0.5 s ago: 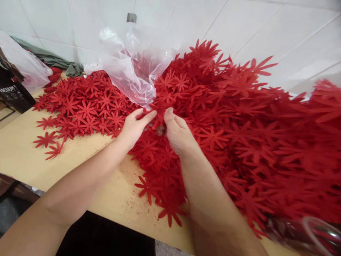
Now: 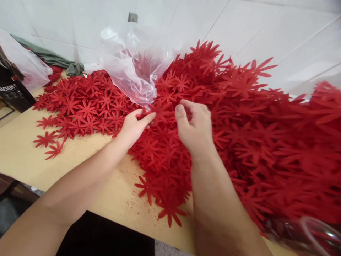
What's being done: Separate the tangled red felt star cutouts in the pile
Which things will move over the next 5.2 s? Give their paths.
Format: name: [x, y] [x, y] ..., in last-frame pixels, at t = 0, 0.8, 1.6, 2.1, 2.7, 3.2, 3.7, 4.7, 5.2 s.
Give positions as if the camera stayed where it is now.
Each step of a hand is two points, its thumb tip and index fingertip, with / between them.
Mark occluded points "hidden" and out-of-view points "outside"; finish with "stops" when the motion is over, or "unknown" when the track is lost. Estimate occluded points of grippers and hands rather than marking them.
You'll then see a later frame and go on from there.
stack of red felt star cutouts: [158, 114] [158, 116] [163, 118] [158, 115] [156, 110] [164, 116] [161, 117] [158, 115] [161, 114]
red felt star cutout: hidden hidden hidden hidden [195, 111] [174, 112] hidden hidden hidden
left hand: [155, 113]/[153, 116] [159, 111]/[156, 115] [166, 118]/[162, 123] [156, 113]/[152, 115] [154, 114]/[151, 115] [164, 122]/[160, 121] [160, 121]/[157, 121] [154, 116]/[154, 118] [160, 120]/[161, 117]
right hand: [175, 107]/[175, 108] [163, 110]/[157, 126] [169, 107]/[171, 121] [161, 114]/[159, 125] [184, 113]/[191, 113] [168, 118]/[175, 112] unknown

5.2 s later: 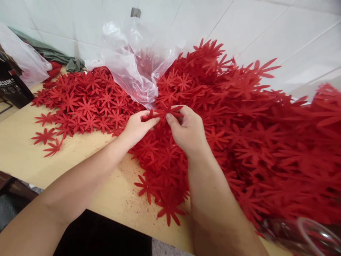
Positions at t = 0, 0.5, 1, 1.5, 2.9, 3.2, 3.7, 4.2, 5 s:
left hand: [161, 119]/[162, 116] [164, 114]/[162, 114] [160, 115]/[158, 118] [152, 110]/[149, 115] [161, 116]/[161, 119] [154, 113]/[152, 115] [169, 120]/[166, 121] [159, 118]/[160, 123] [162, 120]/[162, 123]
right hand: [168, 114]/[166, 115] [173, 110]/[178, 125] [164, 111]/[168, 127] [194, 106]/[195, 104] [171, 106]/[170, 123] [189, 105]/[193, 111] [170, 110]/[169, 118] [185, 106]/[178, 113] [179, 107]/[179, 111]

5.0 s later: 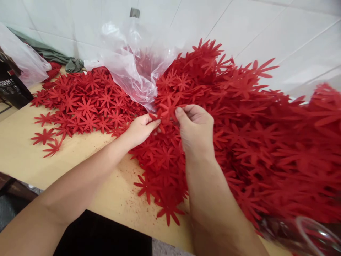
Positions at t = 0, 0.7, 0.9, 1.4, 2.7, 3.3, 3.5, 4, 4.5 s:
left hand: [161, 120]/[161, 123] [160, 112]/[150, 127] [163, 118]/[163, 124] [159, 119]/[159, 124] [159, 116]/[152, 122] [160, 110]/[150, 125] [163, 117]/[157, 127] [127, 122]/[126, 113] [126, 92]/[122, 95]
right hand: [178, 107]/[178, 111] [155, 118]/[157, 117] [165, 112]/[168, 114] [193, 106]/[197, 102] unknown

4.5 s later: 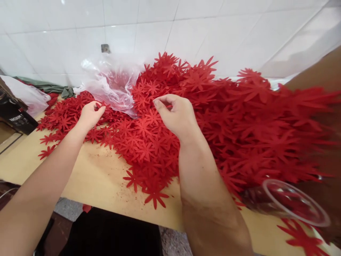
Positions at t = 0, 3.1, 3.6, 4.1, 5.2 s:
stack of red felt star cutouts: [101, 106] hidden hidden [133, 130] [150, 142]
left hand: [106, 108]/[104, 111] [134, 133]/[139, 114] [117, 111]/[118, 106] [131, 104]/[128, 95] [151, 143]/[147, 142]
right hand: [152, 100]/[151, 105] [150, 125]/[130, 114] [119, 117]/[115, 113] [147, 118]/[131, 113] [253, 182]/[267, 183]

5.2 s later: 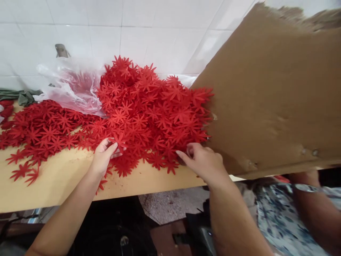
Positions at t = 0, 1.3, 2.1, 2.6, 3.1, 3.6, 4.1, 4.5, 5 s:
stack of red felt star cutouts: [118, 142] [127, 140] [235, 171] [223, 166] [162, 145] [128, 142] [135, 140] [128, 142] [119, 136]
left hand: [119, 143]/[117, 143] [126, 146]/[124, 136] [200, 161]/[195, 166] [205, 166]/[199, 171] [163, 146]/[165, 150] [123, 137]/[132, 137] [129, 136]/[137, 135] [125, 138]/[129, 144] [121, 138]/[120, 136]
right hand: [181, 152]/[188, 150] [127, 139]/[128, 142] [232, 170]/[238, 170] [217, 166]/[223, 166] [159, 152]/[161, 140] unknown

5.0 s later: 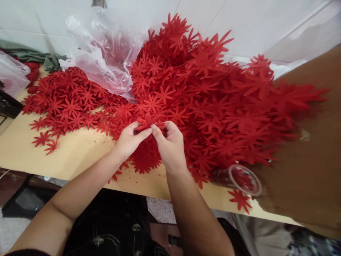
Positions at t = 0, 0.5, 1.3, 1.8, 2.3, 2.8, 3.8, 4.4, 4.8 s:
stack of red felt star cutouts: [150, 125] [139, 115] [141, 111] [139, 110] [135, 111] [138, 109] [136, 107] [136, 109] [133, 111]
left hand: [152, 129]/[151, 125] [136, 115]/[134, 115] [141, 117]/[139, 118] [135, 115]/[131, 112] [130, 120]/[129, 115] [133, 114]/[134, 112] [134, 114]/[134, 108] [137, 117]/[136, 111] [130, 114]/[129, 115]
right hand: [151, 126]/[155, 129] [149, 118]/[156, 120] [143, 109]/[143, 112] [145, 105]/[147, 112] [141, 108]/[143, 105] [142, 101]/[148, 114] [137, 105]/[140, 110] [136, 106]/[139, 109] [135, 111]/[138, 110]

